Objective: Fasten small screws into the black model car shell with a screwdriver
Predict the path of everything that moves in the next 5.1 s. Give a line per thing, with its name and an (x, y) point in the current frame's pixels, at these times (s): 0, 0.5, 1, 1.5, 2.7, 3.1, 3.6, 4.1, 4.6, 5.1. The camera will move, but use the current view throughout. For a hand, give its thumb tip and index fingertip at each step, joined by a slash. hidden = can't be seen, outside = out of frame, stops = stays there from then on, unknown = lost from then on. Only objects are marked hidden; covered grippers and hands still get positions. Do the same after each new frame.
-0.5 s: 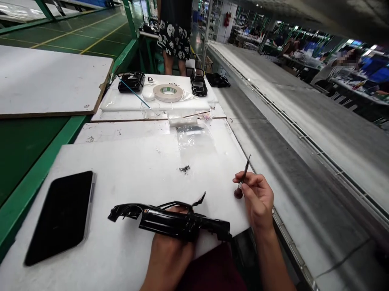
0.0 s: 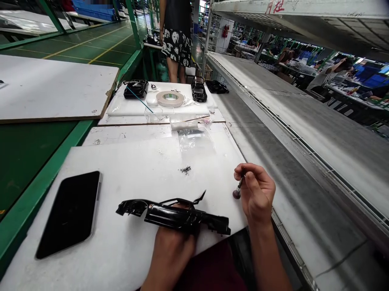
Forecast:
screwdriver with dark red handle: (241, 181) (245, 184) (245, 186) (253, 186) (263, 191) (247, 183) (248, 184) (249, 182) (251, 192) (254, 193)
right hand: (247, 173)/(244, 167) (253, 174)/(250, 172) (264, 173)/(256, 175) (269, 180)/(268, 177) (303, 195)/(302, 194) (263, 174)/(260, 174) (271, 176)/(264, 177) (264, 178)/(263, 175) (267, 184)/(265, 183) (272, 184)/(271, 181)

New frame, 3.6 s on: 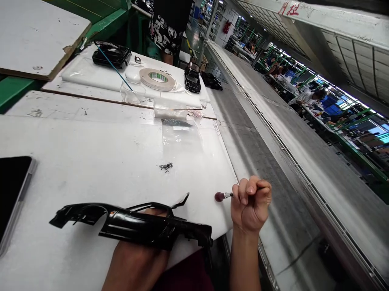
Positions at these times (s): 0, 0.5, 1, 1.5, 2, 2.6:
screwdriver with dark red handle: (238, 193) (240, 191) (240, 202) stops
right hand: (264, 187)/(256, 187) (257, 188)/(257, 185) (259, 195)/(256, 193) (263, 195)/(262, 191) (266, 193)/(263, 193) (262, 194)/(258, 196)

